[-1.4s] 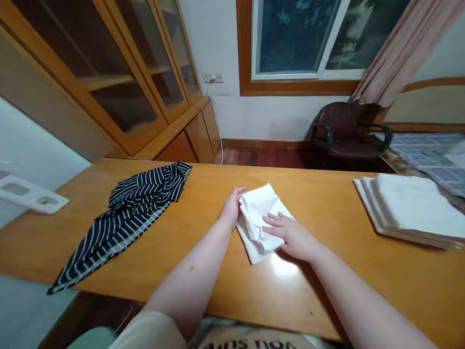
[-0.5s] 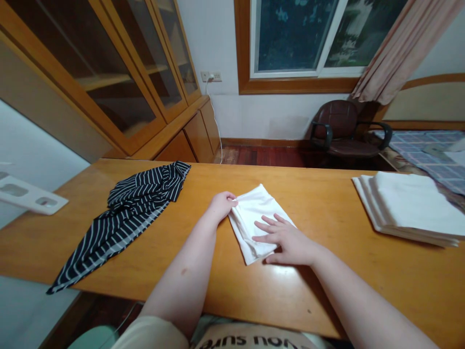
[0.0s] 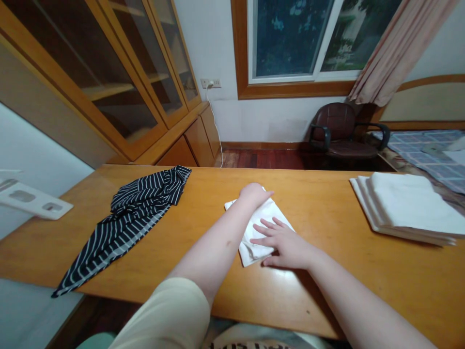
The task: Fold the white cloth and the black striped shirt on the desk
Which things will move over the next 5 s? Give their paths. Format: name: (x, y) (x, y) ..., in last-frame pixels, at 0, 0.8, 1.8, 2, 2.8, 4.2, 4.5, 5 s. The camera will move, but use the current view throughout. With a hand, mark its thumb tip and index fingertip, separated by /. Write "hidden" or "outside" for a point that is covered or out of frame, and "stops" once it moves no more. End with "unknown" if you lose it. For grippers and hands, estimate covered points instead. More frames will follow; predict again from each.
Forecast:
white cloth: (258, 223) (256, 228) (259, 229) (253, 226) (250, 226) (263, 214) stops
left hand: (273, 193)/(261, 194) (278, 202)/(282, 194) (263, 207)/(265, 201) (270, 232)/(270, 215) (233, 206)/(235, 199) (254, 229)/(257, 212) (263, 226)/(262, 213) (269, 250)/(278, 228)
right hand: (265, 270)/(250, 242) (263, 268)/(250, 239) (278, 219)/(276, 204) (272, 229)/(272, 207) (264, 260)/(252, 231) (288, 218)/(288, 217) (287, 234)/(292, 229) (278, 214)/(281, 216)

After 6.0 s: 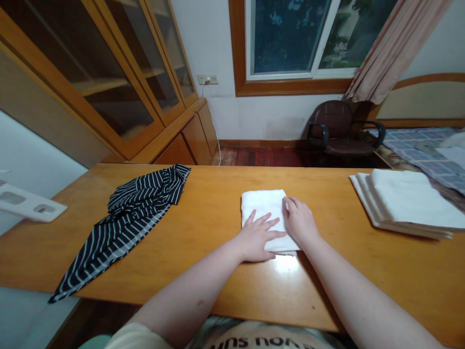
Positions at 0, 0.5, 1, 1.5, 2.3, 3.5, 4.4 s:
left hand: (277, 259)/(286, 235) (286, 254)/(277, 238) (281, 249)/(279, 241) (285, 260)/(289, 260) (267, 209)/(268, 194) (267, 217)/(261, 201) (257, 216)/(241, 200)
right hand: (285, 209)/(281, 200) (288, 206)/(287, 201) (286, 216)/(285, 222) (280, 214)/(271, 205) (272, 205)/(276, 192) (274, 197)/(272, 188) (279, 212)/(288, 199)

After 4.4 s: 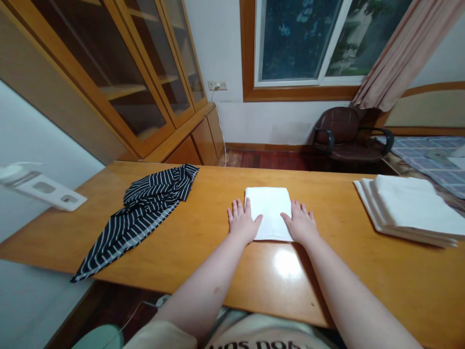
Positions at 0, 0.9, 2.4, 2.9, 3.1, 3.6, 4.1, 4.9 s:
white cloth: (269, 213) (265, 215) hidden hidden hidden (416, 198) (423, 201) (423, 200)
left hand: (260, 214)/(246, 199) (249, 206)/(264, 206) (255, 201)/(266, 205) (256, 203)/(266, 206) (257, 203)/(266, 206) (258, 205)/(266, 207) (265, 215)/(266, 213) (197, 192)/(189, 184)
right hand: (282, 212)/(292, 201) (280, 213)/(282, 203) unknown

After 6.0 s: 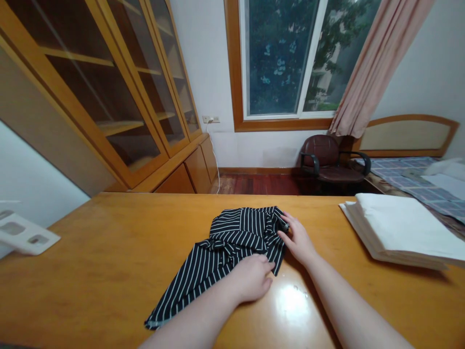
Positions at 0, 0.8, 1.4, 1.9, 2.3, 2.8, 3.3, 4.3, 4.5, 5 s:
black striped shirt: (229, 250) (245, 252) (248, 258) (244, 257) (243, 256) (248, 258) (250, 262) (246, 265) stops
left hand: (271, 279)/(277, 268) (234, 242)/(246, 232) (233, 225)/(238, 235) (199, 215)/(203, 219) (184, 218)/(187, 218) (248, 249)/(248, 220) (250, 256)/(253, 251) (216, 216)/(220, 220) (209, 215)/(214, 216) (195, 216)/(199, 217)
right hand: (279, 231)/(279, 217) (280, 238)/(282, 244) (278, 235)/(282, 235) (293, 227)/(291, 227) (297, 224)/(297, 225) (273, 261)/(267, 258) (272, 249)/(264, 243) (282, 239)/(278, 236) (288, 230)/(279, 226) (271, 249)/(268, 242)

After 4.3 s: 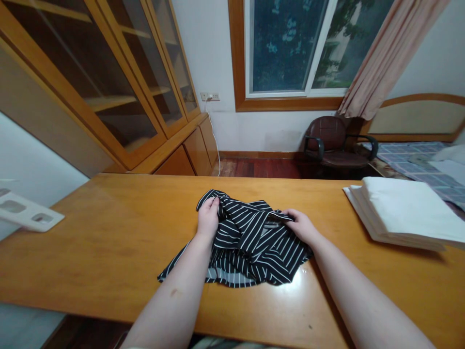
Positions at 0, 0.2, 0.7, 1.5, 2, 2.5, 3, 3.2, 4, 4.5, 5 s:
black striped shirt: (248, 244) (248, 244) (249, 244) (252, 242) (254, 240) (255, 241) (255, 241) (256, 234) (258, 232) (263, 263) (263, 263)
left hand: (218, 198)/(222, 202) (210, 197)/(215, 198) (196, 198)/(200, 198) (189, 200)/(192, 202) (186, 200)/(189, 201) (195, 199)/(197, 197) (194, 199)/(196, 198) (194, 198)/(195, 198) (232, 217)/(235, 213) (239, 217)/(235, 224) (232, 216)/(235, 213)
right hand: (284, 221)/(280, 218) (291, 212)/(281, 209) (273, 230)/(270, 223) (273, 229)/(275, 225) (311, 201)/(309, 205) (279, 227)/(278, 221) (294, 210)/(290, 208) (319, 203)/(315, 203) (287, 215)/(286, 214) (286, 217)/(293, 225) (289, 216)/(288, 207)

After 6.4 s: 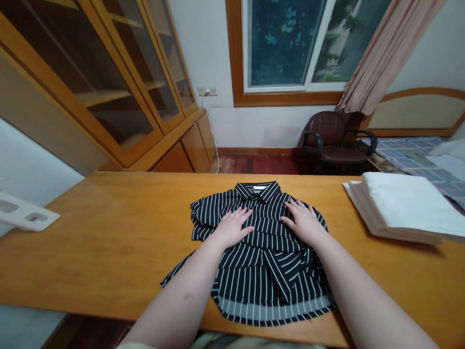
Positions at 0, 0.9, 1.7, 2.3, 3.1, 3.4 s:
black striped shirt: (263, 248) (257, 238) (263, 231) (262, 239) (259, 245) (253, 246)
left hand: (254, 227)/(252, 210) (243, 212)/(237, 202) (260, 237)/(264, 217) (257, 263)/(260, 238) (235, 215)/(230, 203) (223, 203)/(218, 192)
right hand: (281, 216)/(283, 204) (267, 227)/(270, 214) (279, 199)/(283, 192) (280, 202)/(281, 192) (263, 222)/(267, 204) (264, 220)/(268, 204)

